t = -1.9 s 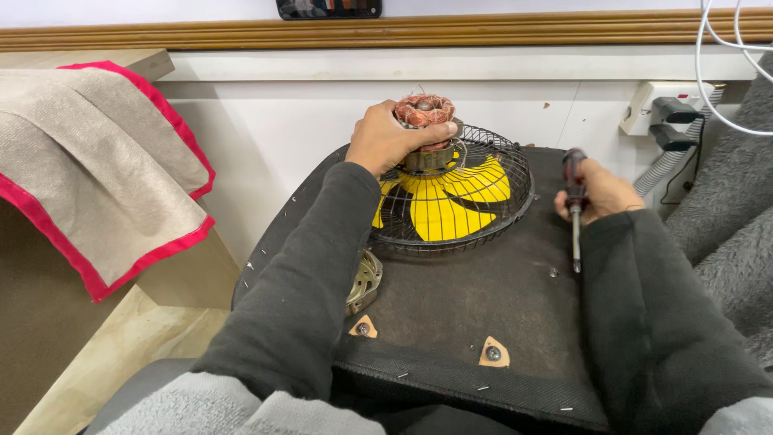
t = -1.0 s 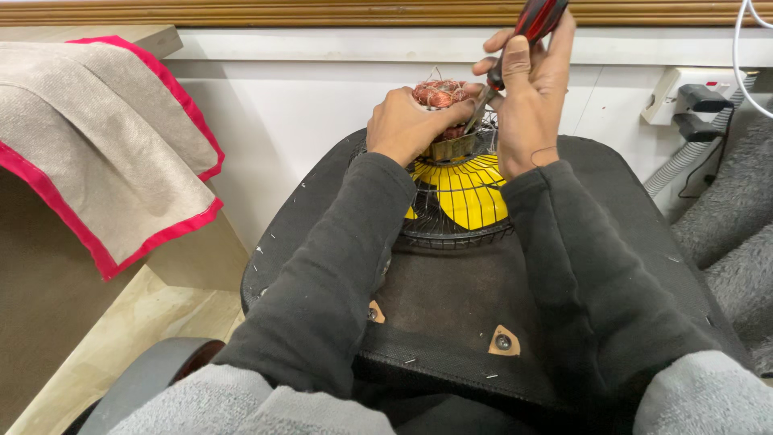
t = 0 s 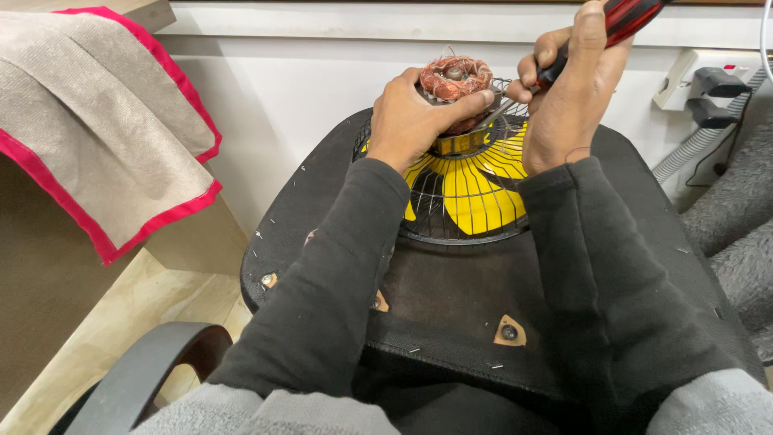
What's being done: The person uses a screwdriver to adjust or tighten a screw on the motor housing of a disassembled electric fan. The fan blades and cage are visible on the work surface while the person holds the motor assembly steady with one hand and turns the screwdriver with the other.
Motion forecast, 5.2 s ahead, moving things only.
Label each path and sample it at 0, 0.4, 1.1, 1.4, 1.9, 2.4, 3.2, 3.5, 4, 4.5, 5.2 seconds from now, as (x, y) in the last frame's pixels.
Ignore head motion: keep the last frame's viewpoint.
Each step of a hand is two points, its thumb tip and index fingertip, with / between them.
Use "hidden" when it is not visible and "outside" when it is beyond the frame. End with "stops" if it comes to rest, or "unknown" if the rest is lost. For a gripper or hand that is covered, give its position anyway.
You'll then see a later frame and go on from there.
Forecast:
red and black screwdriver: (568, 63) (588, 76) (562, 70) (554, 69) (532, 46) (522, 30) (522, 28) (515, 29) (508, 34) (512, 35) (502, 30)
left hand: (483, 104)/(445, 81) (481, 100)/(456, 102) (483, 105)/(447, 84) (485, 104)/(444, 75) (480, 104)/(451, 90) (482, 95)/(442, 96) (474, 93)/(440, 94) (471, 90)/(438, 94) stops
right hand: (594, 27)/(588, 11) (624, 43)/(605, 40) (588, 56)/(645, 18) (577, 54)/(620, 14) (507, 45)/(520, 25) (522, 26)/(501, 22) (517, 31)/(491, 40) (487, 47)/(487, 43) (484, 65)/(484, 47) (486, 71)/(478, 51) (470, 80)/(474, 68)

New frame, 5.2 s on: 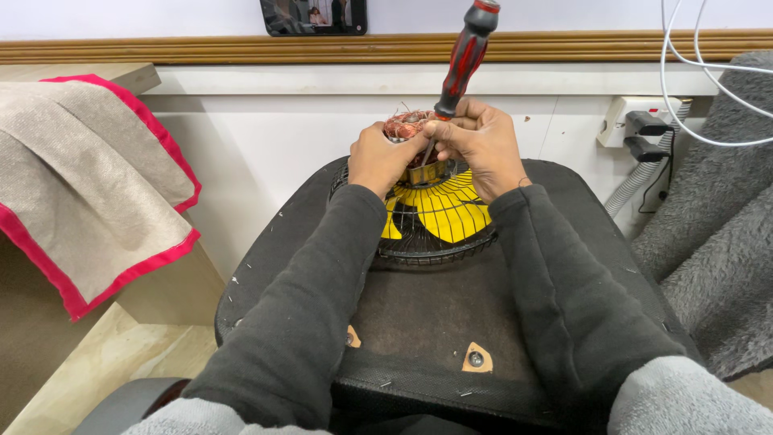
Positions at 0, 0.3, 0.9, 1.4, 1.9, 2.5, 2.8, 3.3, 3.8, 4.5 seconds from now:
red and black screwdriver: (455, 85) (463, 85) (459, 87) (471, 103) (471, 95) (463, 86) (481, 87) (465, 87) (465, 90) (464, 96)
left hand: (430, 133)/(404, 136) (426, 133)/(404, 135) (429, 134)/(402, 137) (431, 132)/(402, 137) (434, 131)/(401, 138) (433, 130)/(397, 131) (432, 132)/(401, 101) (433, 141)/(435, 120) (441, 145)/(434, 127) (443, 147)/(436, 133)
right hand: (432, 125)/(435, 115) (435, 130)/(428, 111) (431, 129)/(430, 116) (435, 139)/(430, 120) (440, 127)/(432, 113) (435, 124)/(437, 113) (452, 117)/(452, 105) (445, 129)/(441, 115) (435, 129)/(440, 123) (435, 131)/(443, 122)

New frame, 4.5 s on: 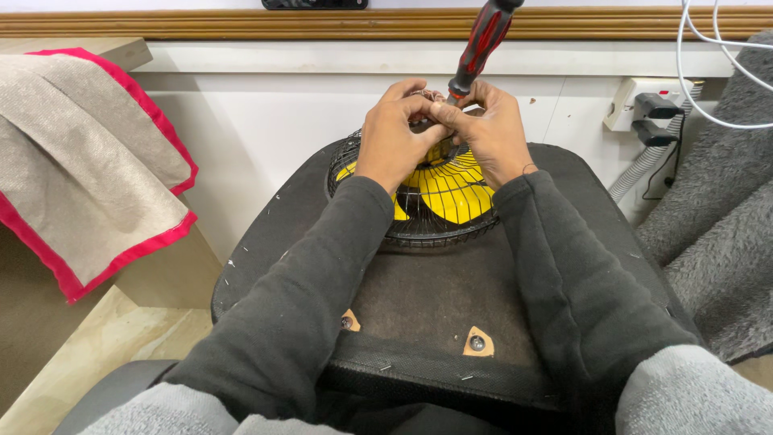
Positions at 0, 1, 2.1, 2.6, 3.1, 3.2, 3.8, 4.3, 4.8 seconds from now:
red and black screwdriver: (469, 70) (469, 67) (465, 63) (462, 60) (462, 64) (462, 62) (456, 62) (454, 63) (459, 59)

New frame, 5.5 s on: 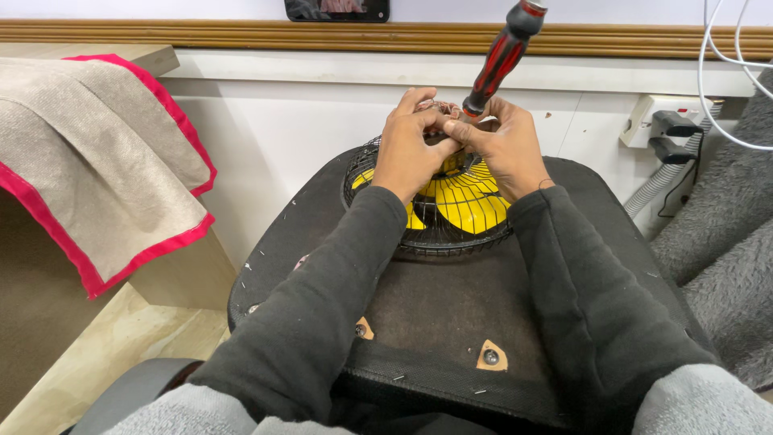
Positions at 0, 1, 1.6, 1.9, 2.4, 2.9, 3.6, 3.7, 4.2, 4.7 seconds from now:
red and black screwdriver: (486, 85) (487, 86) (474, 87) (468, 83) (478, 87) (490, 87) (494, 95) (494, 96) (493, 102) (512, 91)
left hand: (457, 140)/(451, 126) (458, 143)/(452, 125) (453, 141)/(451, 125) (450, 139)/(449, 121) (448, 141)/(449, 130) (452, 143)/(446, 129) (450, 146)/(451, 139) (451, 145)/(454, 137) (449, 137)/(453, 121) (439, 111)/(437, 111)
right hand: (452, 127)/(462, 113) (451, 126)/(459, 115) (449, 129)/(454, 116) (452, 129)/(455, 116) (445, 132)/(452, 114) (451, 131)/(465, 118) (459, 125)/(458, 110) (457, 126)/(459, 112) (450, 132)/(457, 122) (482, 106)/(484, 101)

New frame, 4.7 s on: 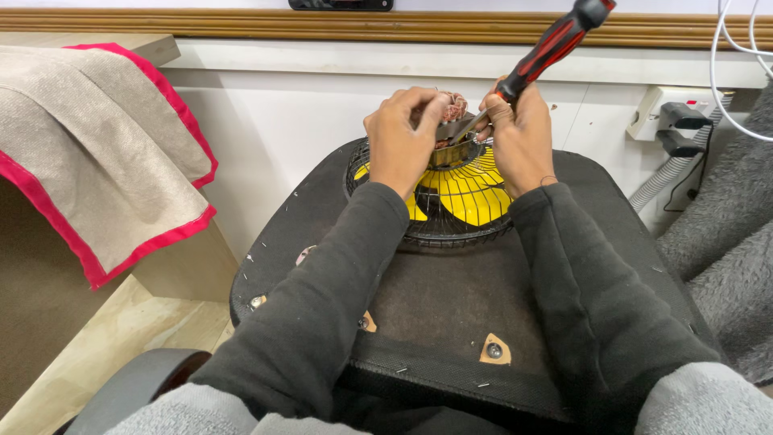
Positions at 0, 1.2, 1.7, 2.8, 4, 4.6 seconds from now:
red and black screwdriver: (519, 80) (475, 77) (469, 75) (474, 75) (461, 74) (468, 69)
left hand: (444, 101)/(442, 101) (457, 134)/(446, 125) (455, 133)/(451, 118) (458, 135)/(455, 120) stops
right hand: (488, 96)/(490, 90) (455, 119)/(458, 107) (449, 118)/(459, 117) (455, 121)/(458, 110) (453, 124)/(453, 110) (453, 119)/(453, 105)

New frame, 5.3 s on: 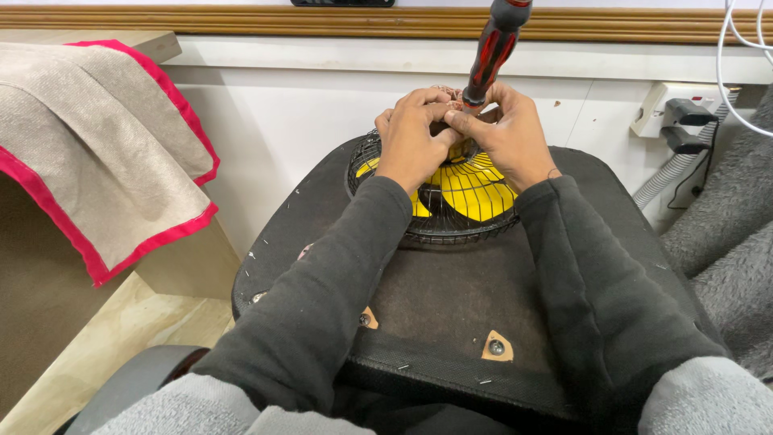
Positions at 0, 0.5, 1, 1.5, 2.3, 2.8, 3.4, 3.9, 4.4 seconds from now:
red and black screwdriver: (482, 75) (485, 71) (485, 78) (465, 74) (473, 70) (490, 74) (471, 78) (476, 81) (460, 74)

